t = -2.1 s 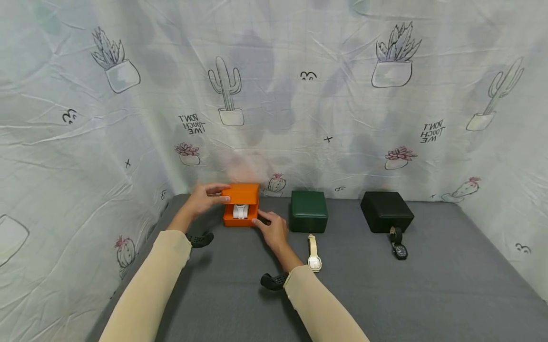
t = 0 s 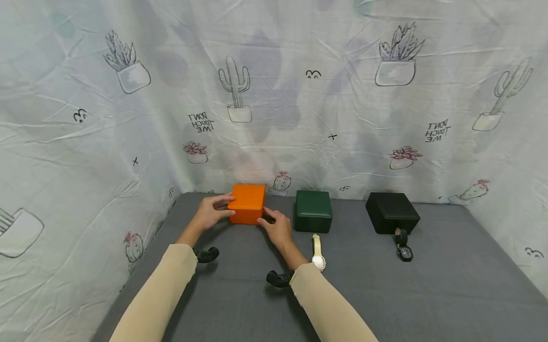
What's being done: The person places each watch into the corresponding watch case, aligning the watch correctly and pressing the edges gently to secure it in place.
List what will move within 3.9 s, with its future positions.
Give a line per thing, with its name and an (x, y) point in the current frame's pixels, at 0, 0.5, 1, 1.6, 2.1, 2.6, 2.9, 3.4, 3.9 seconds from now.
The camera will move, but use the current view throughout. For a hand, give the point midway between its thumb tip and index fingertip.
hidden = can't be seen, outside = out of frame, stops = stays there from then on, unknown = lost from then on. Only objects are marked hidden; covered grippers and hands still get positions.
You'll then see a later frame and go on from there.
left hand: (231, 206) (236, 197) (246, 203) (264, 196) (283, 197) (292, 203) (298, 204) stops
right hand: (257, 214) (258, 214) (265, 209) (295, 195) (308, 197) (316, 205) (318, 209) (323, 214) (322, 215)

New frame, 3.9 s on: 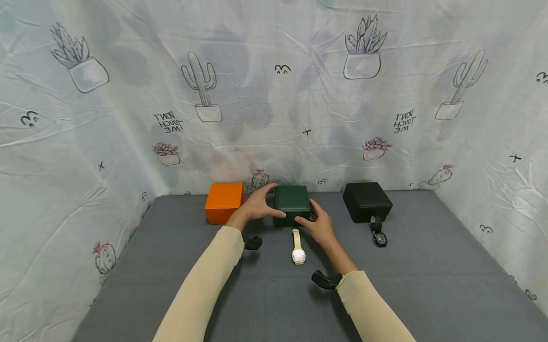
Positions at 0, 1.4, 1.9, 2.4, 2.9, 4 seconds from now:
green watch box: (292, 206) (292, 204) (292, 204) (292, 202) (291, 197) (291, 193)
left hand: (279, 199) (279, 194) (280, 188) (278, 177) (278, 181) (286, 204)

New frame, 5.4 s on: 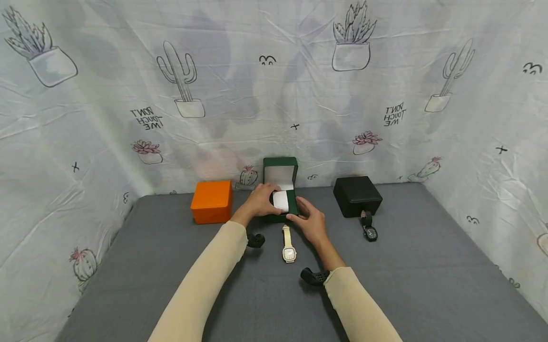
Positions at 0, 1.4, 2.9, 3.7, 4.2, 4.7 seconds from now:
white watch cushion: (280, 201) (274, 216) (266, 214) (268, 211) (270, 212) (274, 214)
gold wristwatch: (289, 251) (289, 251) (289, 251) (288, 251) (287, 242) (293, 226)
left hand: (279, 201) (273, 216) (267, 211) (268, 209) (269, 210) (274, 212)
right hand: (290, 207) (290, 207) (291, 224) (280, 251) (283, 241) (291, 224)

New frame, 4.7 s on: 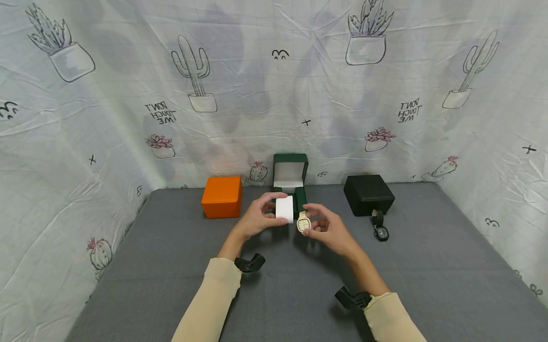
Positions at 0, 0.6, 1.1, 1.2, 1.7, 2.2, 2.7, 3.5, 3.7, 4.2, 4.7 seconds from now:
white watch cushion: (284, 209) (288, 211) (292, 213) (292, 213) (293, 215) (295, 216) (290, 209) (286, 205) (290, 210) (296, 213) (299, 212)
gold wristwatch: (303, 223) (308, 215) (308, 214) (308, 214) (308, 216) (308, 215) (301, 207) (295, 205) (298, 209) (303, 213) (306, 211)
left hand: (284, 209) (289, 211) (292, 214) (293, 213) (297, 215) (298, 215) (293, 208) (289, 203) (292, 208) (298, 212) (292, 206)
right hand: (301, 221) (308, 210) (308, 207) (309, 207) (309, 209) (309, 210) (303, 213) (301, 212) (299, 213) (300, 216) (304, 213)

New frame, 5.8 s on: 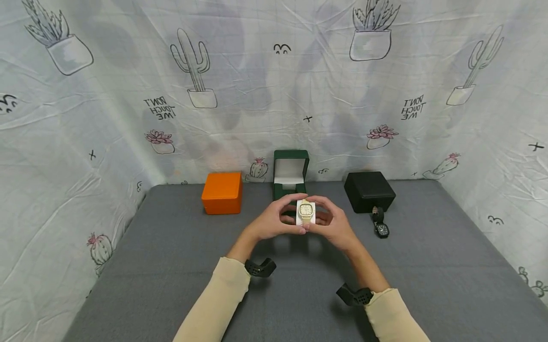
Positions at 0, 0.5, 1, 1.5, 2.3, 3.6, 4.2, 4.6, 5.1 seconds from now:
white watch cushion: (306, 213) (301, 209) (292, 209) (283, 201) (291, 197) stops
gold wristwatch: (306, 211) (301, 206) (293, 206) (282, 199) (290, 194) stops
left hand: (304, 213) (301, 209) (291, 209) (283, 200) (290, 195) stops
right hand: (303, 214) (303, 210) (305, 210) (306, 205) (303, 203) stops

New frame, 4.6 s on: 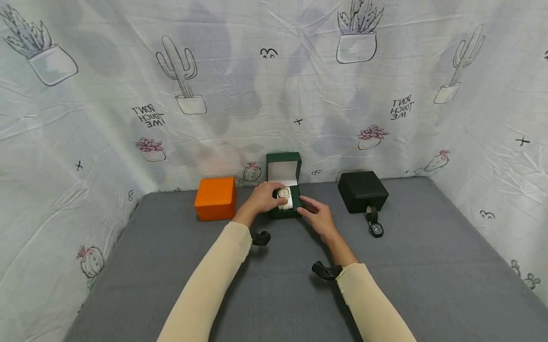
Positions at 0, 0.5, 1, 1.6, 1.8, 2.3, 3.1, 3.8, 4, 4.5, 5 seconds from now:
left hand: (285, 194) (285, 196) (285, 197) (284, 195) (284, 196) (284, 196) (273, 161) (271, 161) (270, 163) stops

